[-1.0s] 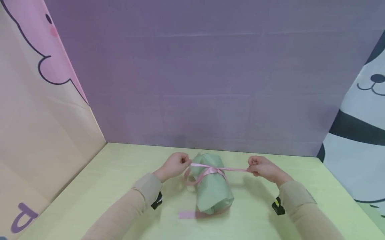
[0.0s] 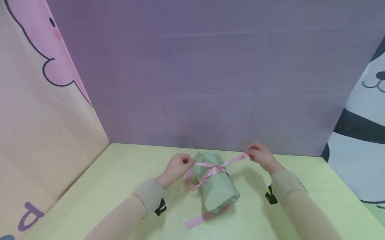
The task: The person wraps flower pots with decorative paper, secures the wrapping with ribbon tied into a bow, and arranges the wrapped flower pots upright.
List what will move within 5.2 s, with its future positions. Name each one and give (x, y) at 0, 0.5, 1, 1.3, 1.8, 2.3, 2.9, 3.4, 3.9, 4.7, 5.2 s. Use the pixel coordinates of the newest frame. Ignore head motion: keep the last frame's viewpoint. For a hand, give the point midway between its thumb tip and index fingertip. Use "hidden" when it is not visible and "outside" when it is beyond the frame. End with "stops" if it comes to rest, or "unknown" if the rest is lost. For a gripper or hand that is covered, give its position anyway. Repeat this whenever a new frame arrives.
flower pot wrapped in green paper: (216, 182) (215, 180) (215, 181) (215, 181) (215, 181) (216, 181) (212, 169) (212, 158) (217, 154) stops
pink satin ribbon: (216, 169) (214, 167) (214, 169) (213, 169) (213, 169) (212, 169) (213, 165) (211, 164) (214, 163) (216, 165) (217, 166)
left hand: (194, 164) (192, 170) (195, 164) (197, 171) (203, 177) (208, 178) (210, 169) (210, 157) (217, 155) stops
right hand: (247, 151) (249, 155) (246, 149) (245, 152) (230, 170) (218, 170) (216, 166) (213, 158) (217, 154) (219, 161) (219, 160)

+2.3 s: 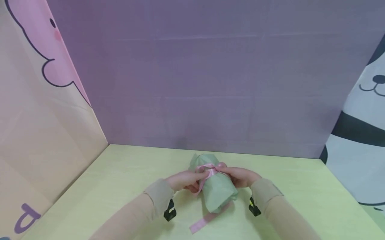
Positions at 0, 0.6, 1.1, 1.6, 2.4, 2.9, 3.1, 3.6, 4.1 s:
flower pot wrapped in green paper: (214, 183) (211, 170) (211, 160) (215, 156) (216, 158) stops
left hand: (207, 180) (209, 170) (209, 158) (216, 157) (215, 159) (214, 157) (216, 159) (207, 152) (205, 146)
right hand: (217, 171) (215, 167) (211, 159) (216, 156) (218, 163) (218, 162) (217, 164) stops

